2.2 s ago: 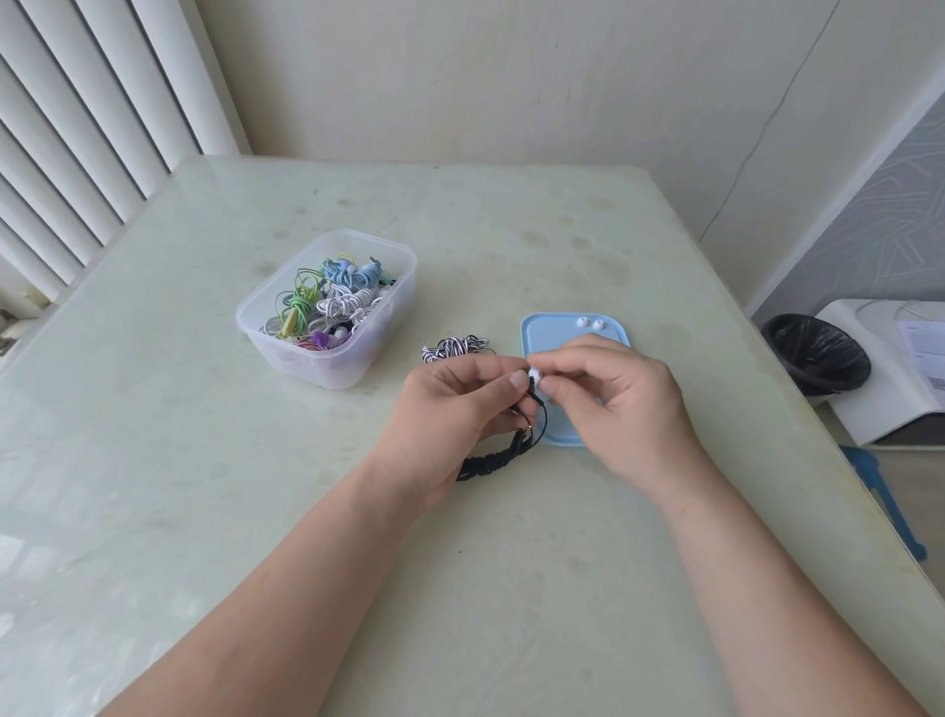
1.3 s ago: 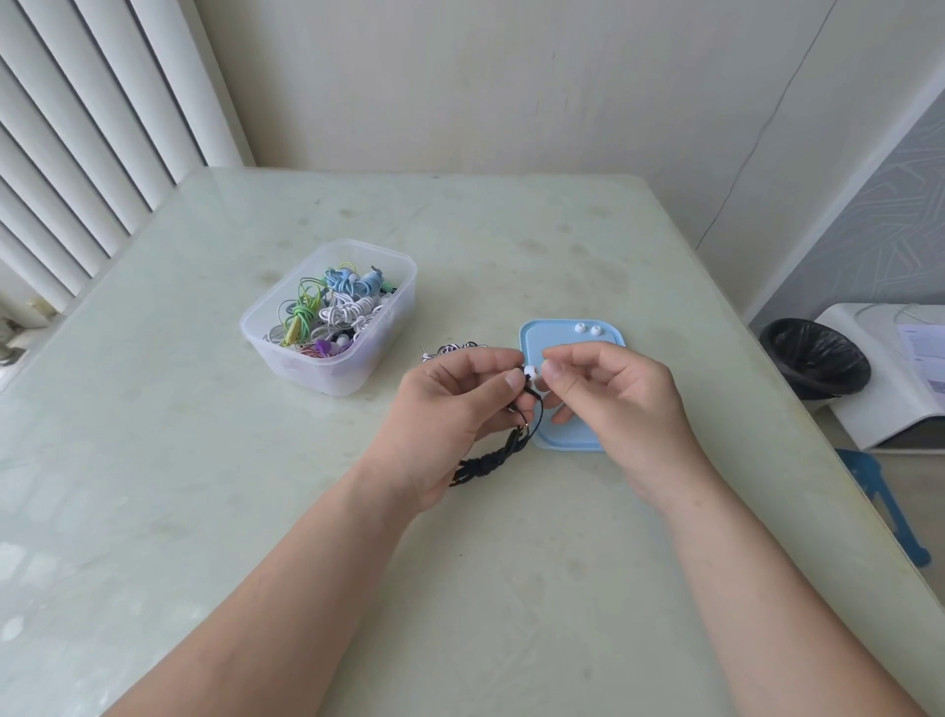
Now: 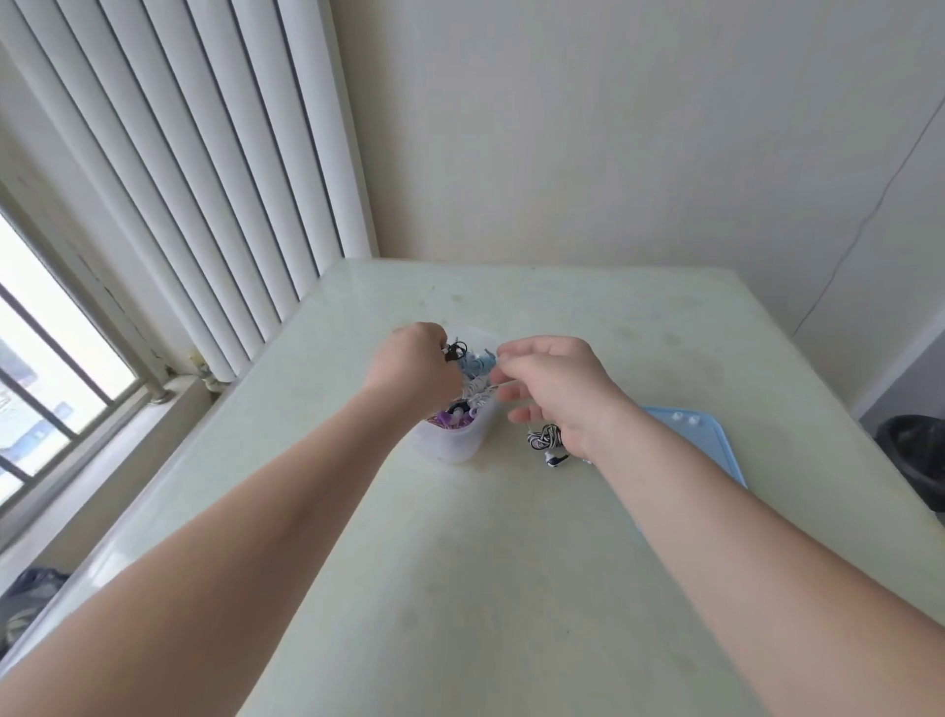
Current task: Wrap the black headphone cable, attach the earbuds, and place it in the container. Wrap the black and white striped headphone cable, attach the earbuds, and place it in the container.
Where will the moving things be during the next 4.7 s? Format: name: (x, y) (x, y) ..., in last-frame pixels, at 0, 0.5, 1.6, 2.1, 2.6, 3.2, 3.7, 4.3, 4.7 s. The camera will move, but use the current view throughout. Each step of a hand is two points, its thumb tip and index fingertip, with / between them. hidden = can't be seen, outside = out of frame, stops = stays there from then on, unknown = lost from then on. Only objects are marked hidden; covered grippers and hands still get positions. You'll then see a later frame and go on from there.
black earphones: (453, 352) (456, 368) (439, 381) stops
black and white striped earphones: (548, 442) (548, 442) (578, 500) (576, 512) (589, 516) (588, 517) stops
white ear tip: (692, 421) (692, 421) hidden (623, 445) (601, 456) stops
left hand: (438, 370)/(444, 363) (444, 391)/(436, 389) (568, 457)/(596, 463) (575, 456)/(581, 443) (582, 464)/(585, 459) (583, 465)/(583, 461) stops
right hand: (507, 366)/(500, 359) (546, 380)/(538, 379) (710, 423)/(701, 430) (624, 457)/(622, 450) (609, 466)/(601, 456) (604, 465)/(599, 451) (600, 472)/(598, 469) (600, 469)/(599, 465) (609, 468)/(602, 456)

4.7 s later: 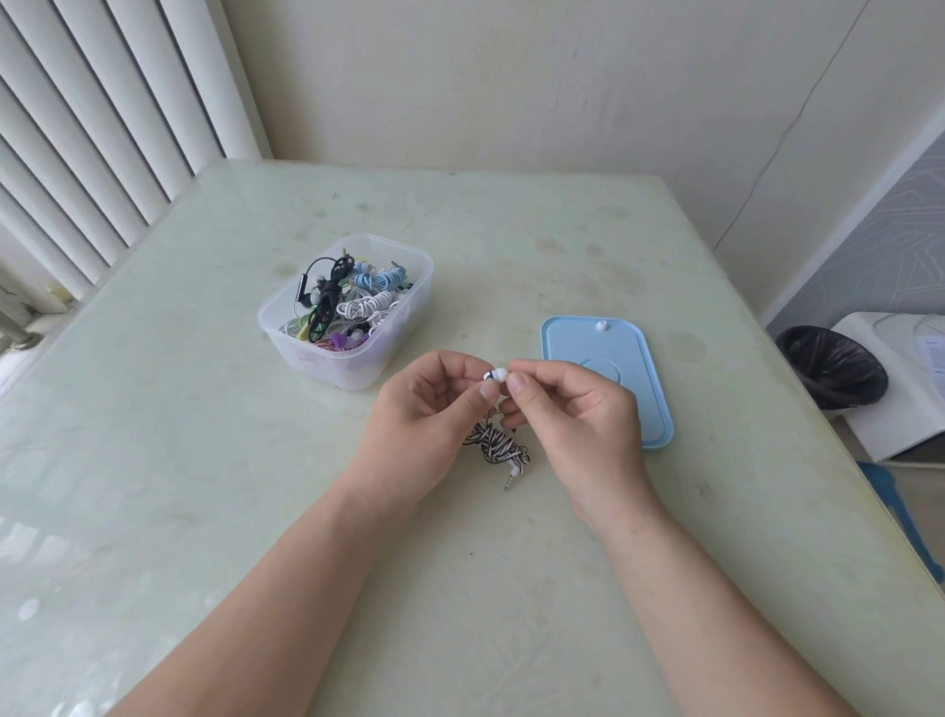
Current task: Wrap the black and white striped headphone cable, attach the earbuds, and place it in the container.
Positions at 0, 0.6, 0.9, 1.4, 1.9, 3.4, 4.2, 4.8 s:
white ear tip: (501, 374) (481, 377) (473, 374) hidden hidden hidden hidden hidden
white ear tip: (602, 325) (602, 325) (602, 325) (602, 325) hidden (503, 382) stops
left hand: (493, 387)/(489, 385) (484, 394)/(489, 375) (484, 391)/(480, 373) (501, 400)/(503, 397) (483, 381)/(484, 366) (492, 394)/(495, 386) stops
right hand: (518, 383)/(510, 370) (518, 413)/(515, 399) (519, 417)/(519, 406) (502, 401)/(504, 392) (608, 326)/(604, 340) (511, 391)/(509, 378) (514, 391)/(513, 380) (510, 397)/(510, 396)

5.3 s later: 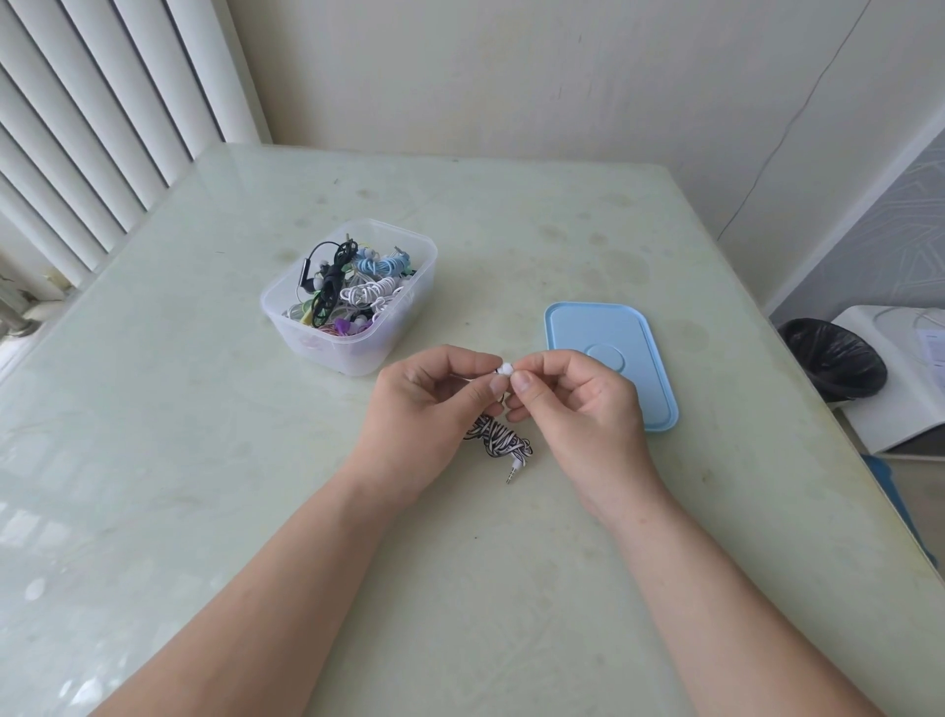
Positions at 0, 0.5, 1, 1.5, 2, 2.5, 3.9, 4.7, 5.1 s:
black and white striped earphones: (501, 439) (502, 438) (502, 423) (448, 408) (207, 184) (216, 261) (507, 388) stops
white ear tip: (506, 368) (502, 367) (488, 356) hidden hidden hidden hidden hidden hidden
clear plastic container: (350, 300) (350, 300) (350, 300) (350, 300) (350, 300) (350, 300) (467, 338) (433, 400) (433, 400)
blue plastic lid: (608, 364) (608, 364) (608, 364) (608, 364) (608, 364) (608, 364) (605, 367) (584, 246) (455, 281)
left hand: (496, 385)/(495, 376) (494, 383)/(494, 372) (479, 369)/(488, 343) (438, 363)/(460, 346) (332, 263)/(332, 237) (327, 290)/(336, 295) (514, 334)/(452, 299) (605, 324)/(580, 276) (408, 345)/(392, 274)
right hand: (521, 379)/(515, 374) (524, 388)/(505, 363) (501, 401)/(517, 348) (462, 393)/(474, 351) (409, 294)/(416, 240) (379, 305)/(338, 278) (650, 345)/(671, 365) (583, 189)/(591, 179) (513, 267)/(523, 286)

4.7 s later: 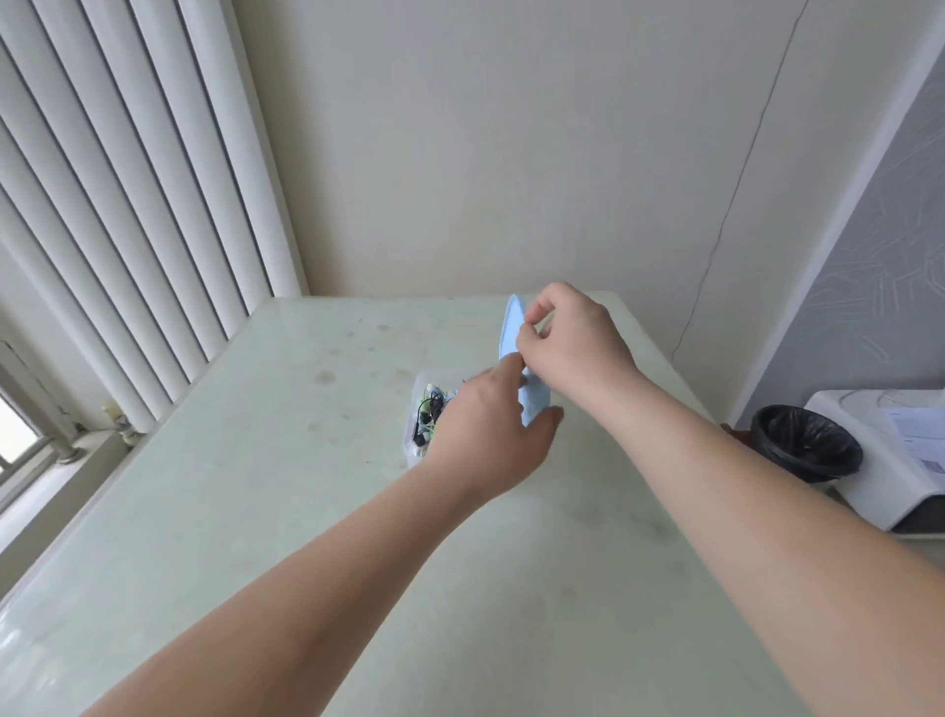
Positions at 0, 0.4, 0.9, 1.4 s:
blue plastic lid: (521, 359) (452, 385) (453, 405) (459, 411)
left hand: (549, 406)/(531, 377) (421, 431)/(408, 384) (398, 438)/(390, 460) (408, 444)/(411, 453)
right hand: (527, 324)/(531, 318) (492, 374)/(502, 387) (484, 385)/(480, 374) (491, 394)/(477, 380)

